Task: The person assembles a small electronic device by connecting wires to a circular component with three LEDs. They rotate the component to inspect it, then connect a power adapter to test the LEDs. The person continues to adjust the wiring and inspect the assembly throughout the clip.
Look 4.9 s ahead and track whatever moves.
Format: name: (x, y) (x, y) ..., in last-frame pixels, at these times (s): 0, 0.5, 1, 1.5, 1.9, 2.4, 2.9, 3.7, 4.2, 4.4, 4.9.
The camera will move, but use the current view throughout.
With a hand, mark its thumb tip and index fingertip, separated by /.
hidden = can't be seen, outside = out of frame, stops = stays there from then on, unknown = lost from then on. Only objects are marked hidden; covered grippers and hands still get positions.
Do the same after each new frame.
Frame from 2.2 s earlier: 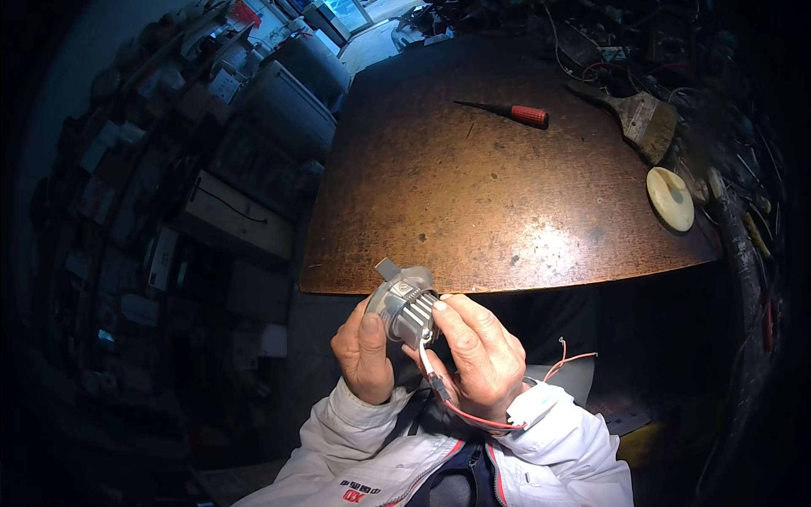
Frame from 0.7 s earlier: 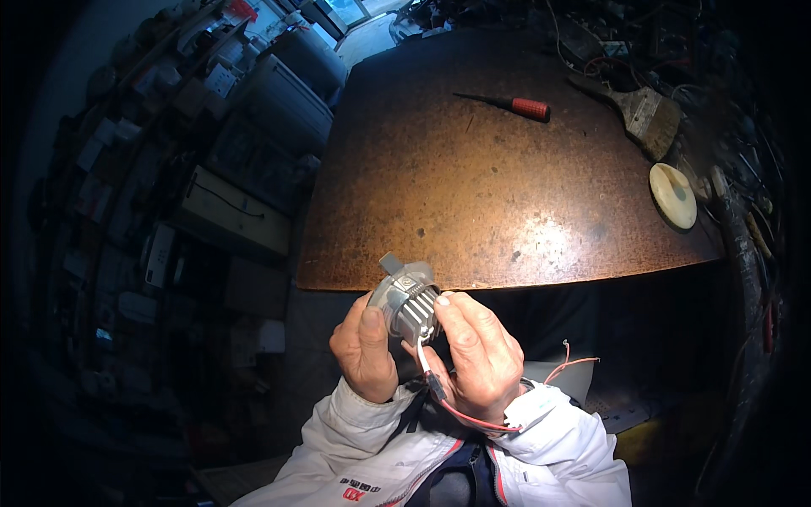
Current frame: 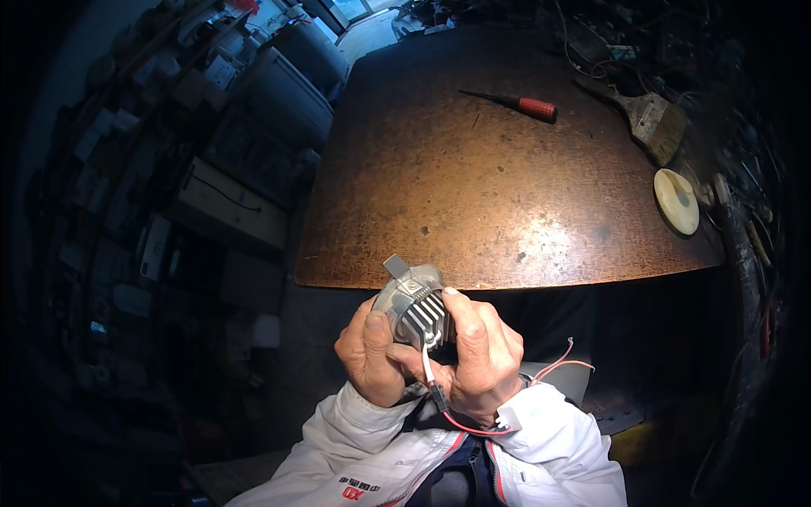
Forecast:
silver LED downlight with attached wires and driver: (416, 307) (420, 307) (416, 308) (411, 315) (405, 311) (396, 299) (416, 304) (414, 304) (408, 313) (411, 314) (401, 307)
left hand: (370, 313)/(402, 291) (376, 313)/(412, 298) (369, 308)/(408, 303) (360, 307)/(410, 294) (347, 307)/(405, 290) (336, 294)/(398, 278) (375, 314)/(409, 293) (375, 307)/(400, 313) (379, 325)/(405, 255) (382, 321)/(405, 261) (358, 325)/(392, 274)
right hand: (392, 349)/(448, 285) (402, 334)/(443, 284) (386, 342)/(449, 286) (391, 349)/(436, 301) (385, 350)/(439, 307) (397, 346)/(440, 315) (401, 337)/(437, 293) (406, 336)/(433, 293) (404, 344)/(426, 304) (405, 342)/(427, 302) (395, 332)/(429, 279)

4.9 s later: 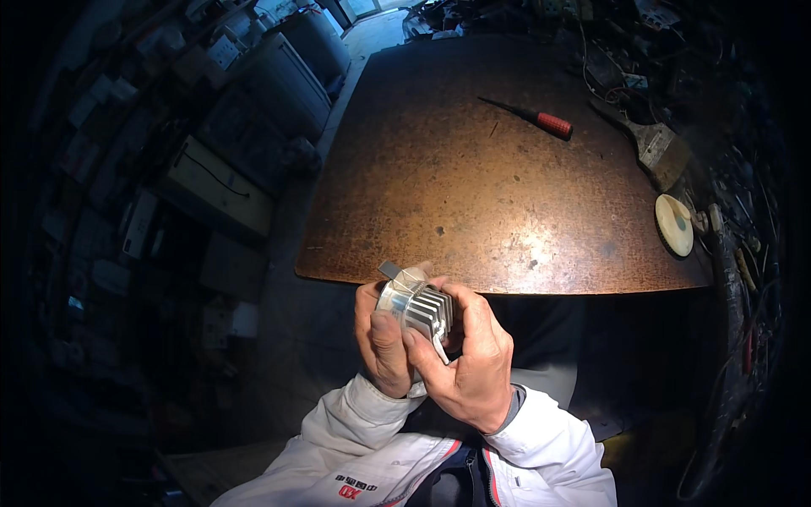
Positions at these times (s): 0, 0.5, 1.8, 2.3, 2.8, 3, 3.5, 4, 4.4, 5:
silver LED downlight with attached wires and driver: (416, 305) (422, 312) (432, 313) (437, 325) (454, 328) (436, 347) (458, 360) (472, 347) (485, 345) (476, 346)
left hand: (375, 322)/(404, 272) (371, 300)/(430, 284) (421, 339)/(419, 283) (451, 362)/(441, 310) (461, 364)/(460, 311) (453, 381)/(470, 290) (461, 374)/(483, 305) (479, 356)/(479, 292) (504, 384)/(504, 281) (469, 391)/(481, 296)
right hand: (407, 330)/(445, 279) (407, 335)/(447, 287) (430, 337)/(450, 300) (441, 362)/(434, 299) (450, 369)/(442, 317) (443, 375)/(434, 331) (428, 391)/(421, 353) (431, 357)/(443, 331) (436, 348)/(454, 319) (435, 356)/(459, 320)

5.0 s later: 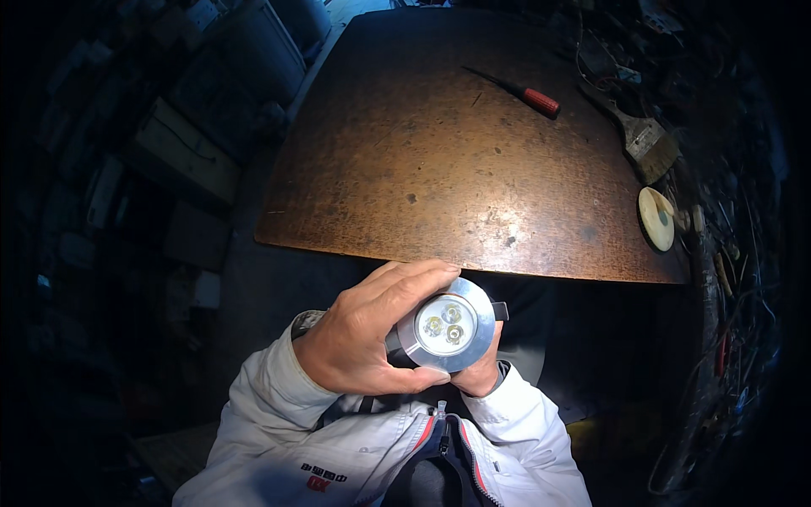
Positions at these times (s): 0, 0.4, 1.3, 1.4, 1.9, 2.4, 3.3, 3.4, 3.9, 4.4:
silver LED downlight with attached wires and driver: (446, 326) (442, 330) (434, 326) (424, 317) (401, 288) (404, 286) (402, 275) (402, 273) (408, 271) (413, 272)
left hand: (438, 374)/(455, 272) (426, 373)/(465, 278) (419, 377)/(452, 265) (407, 375)/(438, 261) (369, 353)/(393, 220) (355, 356)/(392, 214) (359, 318)/(393, 203) (358, 318)/(393, 203) (374, 325)/(393, 205) (369, 332)/(397, 211)
right hand: (401, 335)/(427, 296) (403, 348)/(415, 300) (401, 353)/(417, 288) (405, 352)/(419, 285) (390, 328)/(410, 267) (392, 328)/(409, 270) (395, 317)/(415, 255) (394, 314)/(420, 251) stops

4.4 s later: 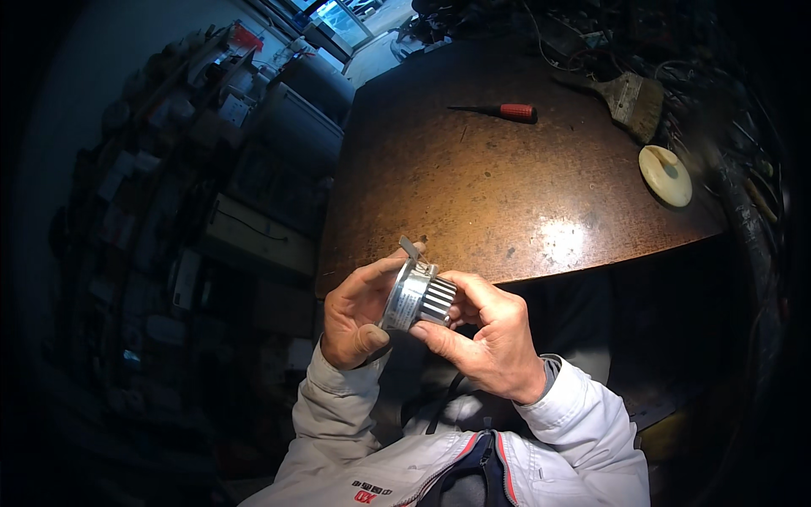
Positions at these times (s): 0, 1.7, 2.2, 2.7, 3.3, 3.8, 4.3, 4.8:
silver LED downlight with attached wires and driver: (418, 297) (393, 302) stops
left hand: (381, 345)/(399, 253) (386, 335)/(375, 261) (393, 341)/(379, 267) (385, 336)/(377, 261) (390, 336)/(382, 261) (391, 333)/(379, 261) (392, 333)/(389, 263) (387, 340)/(390, 265)
right hand: (411, 330)/(430, 277) (416, 338)/(422, 280) (418, 339)/(430, 277) (423, 339)/(428, 278) (424, 335)/(431, 276) (430, 331)/(429, 278) (431, 322)/(431, 281) (432, 323)/(431, 284)

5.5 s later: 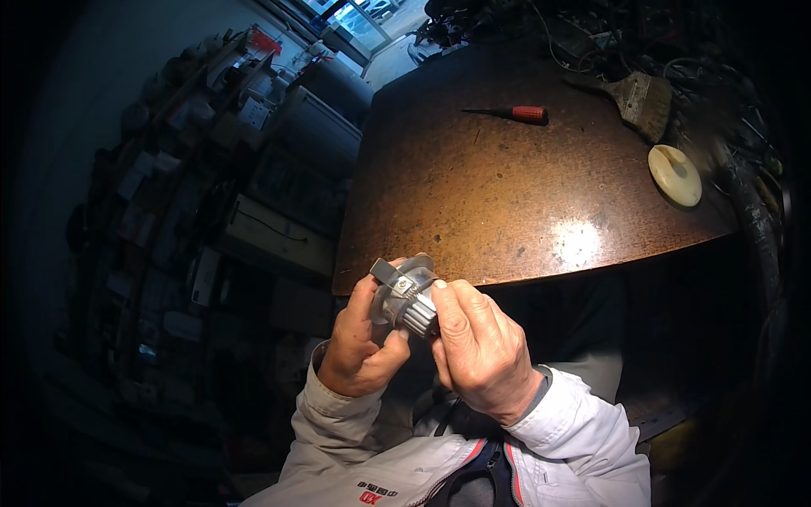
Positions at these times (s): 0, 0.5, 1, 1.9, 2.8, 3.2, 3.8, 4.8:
silver LED downlight with attached wires and driver: (407, 298) (405, 296) (406, 297) (407, 301) (407, 299) (408, 297) (412, 295) (431, 282)
left hand: (399, 335)/(402, 263) (399, 335)/(403, 263) (402, 334)/(408, 264) (403, 338)/(399, 263) (402, 337)/(401, 262) (406, 337)/(404, 263) (407, 329)/(400, 256) (427, 318)/(412, 246)
right hand: (445, 330)/(440, 282) (440, 320)/(438, 280) (441, 321)/(435, 283) (427, 336)/(440, 288) (428, 333)/(436, 289) (429, 331)/(439, 287) (429, 330)/(449, 281) (436, 320)/(457, 269)

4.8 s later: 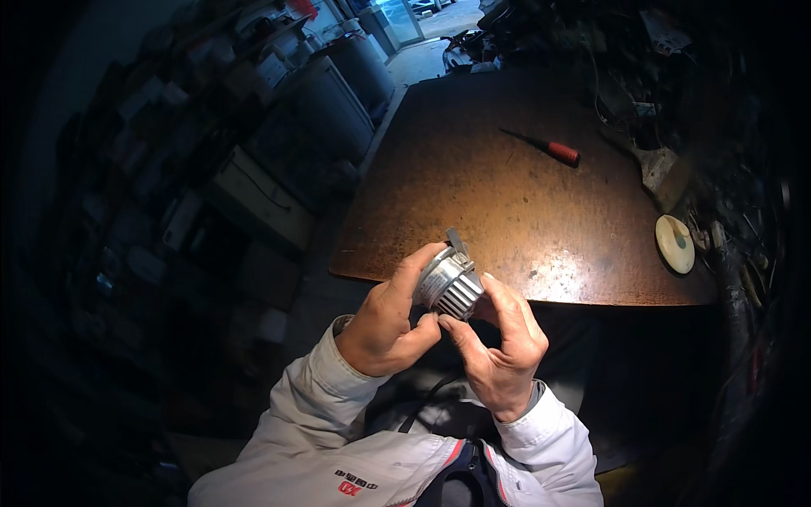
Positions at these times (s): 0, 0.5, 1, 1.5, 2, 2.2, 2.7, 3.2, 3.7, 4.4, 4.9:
silver LED downlight with attached wires and driver: (449, 283) (449, 286) (448, 289) (448, 289) (450, 289) (452, 288) (455, 287) (459, 286) (464, 289) (485, 310) (489, 337)
left hand: (433, 316)/(442, 243) (429, 319)/(441, 248) (427, 321)/(441, 250) (426, 323)/(440, 249) (425, 322)/(443, 247) (425, 321)/(445, 246) (427, 323)/(445, 248) (427, 320)/(449, 248) (428, 319)/(456, 252) (462, 360)/(467, 288) (497, 387)/(479, 285)
right hand: (442, 320)/(479, 275) (443, 321)/(482, 281) (444, 323)/(480, 284) (451, 323)/(479, 285) (451, 322)/(483, 286) (450, 321)/(485, 286) (443, 328)/(485, 289) (460, 319)/(481, 287) (487, 295)/(468, 296) (522, 307)/(470, 303) (520, 325)/(472, 315)

